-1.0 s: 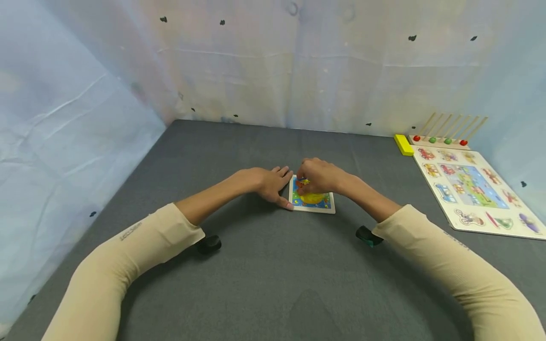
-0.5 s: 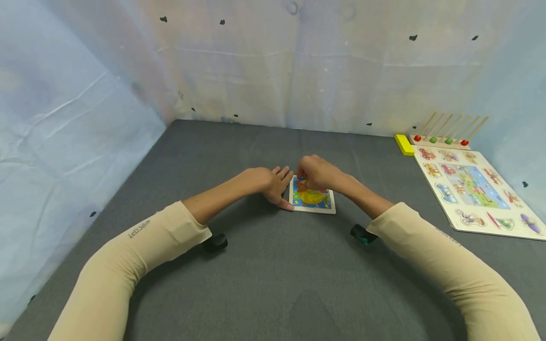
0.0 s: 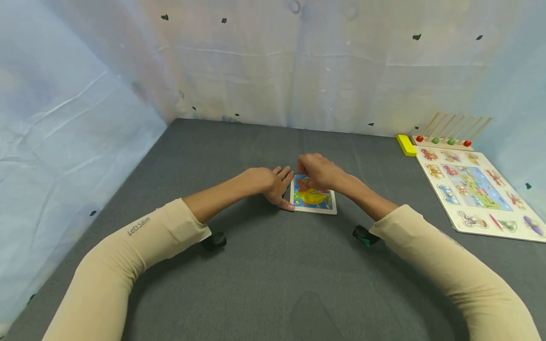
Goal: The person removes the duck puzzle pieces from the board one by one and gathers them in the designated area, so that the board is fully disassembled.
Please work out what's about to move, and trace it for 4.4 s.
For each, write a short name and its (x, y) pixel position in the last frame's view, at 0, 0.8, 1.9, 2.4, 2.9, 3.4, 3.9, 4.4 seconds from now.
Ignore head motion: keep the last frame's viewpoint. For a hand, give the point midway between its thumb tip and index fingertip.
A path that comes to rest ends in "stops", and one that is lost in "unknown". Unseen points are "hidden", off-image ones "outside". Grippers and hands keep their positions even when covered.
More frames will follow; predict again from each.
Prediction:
blue corner puzzle piece with orange beak: (301, 180) (328, 165) (356, 185) stops
right hand: (297, 183) (324, 168) (352, 184) (348, 180) (316, 184) (306, 186) stops

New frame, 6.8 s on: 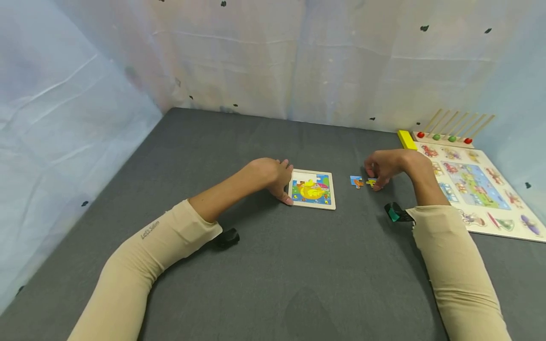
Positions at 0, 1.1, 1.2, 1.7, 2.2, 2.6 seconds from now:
blue and green corner puzzle piece: (322, 179) (323, 179) (323, 179) (324, 178) (326, 176) (350, 167)
right hand: (371, 185) (316, 184) (317, 184) (318, 184) (322, 178) (346, 161)

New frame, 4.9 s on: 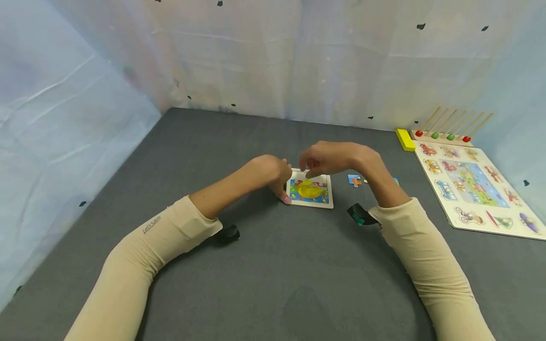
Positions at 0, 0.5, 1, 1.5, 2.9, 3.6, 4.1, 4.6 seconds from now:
duck chest puzzle piece with blue edge: (298, 187) (296, 187) (297, 186) (298, 185) (359, 190) (354, 198) (356, 198) (359, 198)
right hand: (302, 176) (295, 191) (298, 193) (296, 187) (356, 186) (355, 202) (358, 201) (318, 186)

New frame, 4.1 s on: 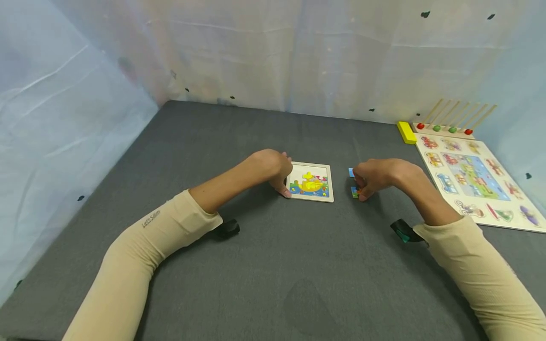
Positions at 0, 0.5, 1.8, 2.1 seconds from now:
right hand: (359, 195) (319, 180) (306, 177) (305, 174)

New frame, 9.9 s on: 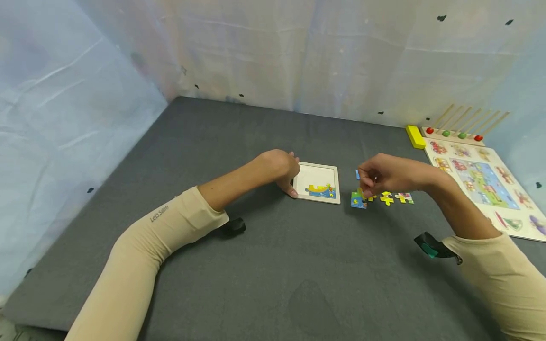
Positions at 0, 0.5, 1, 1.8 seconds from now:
corner puzzle piece with green lily pad: (358, 200) (369, 214) stops
right hand: (366, 193) (374, 205) (329, 190) (318, 190)

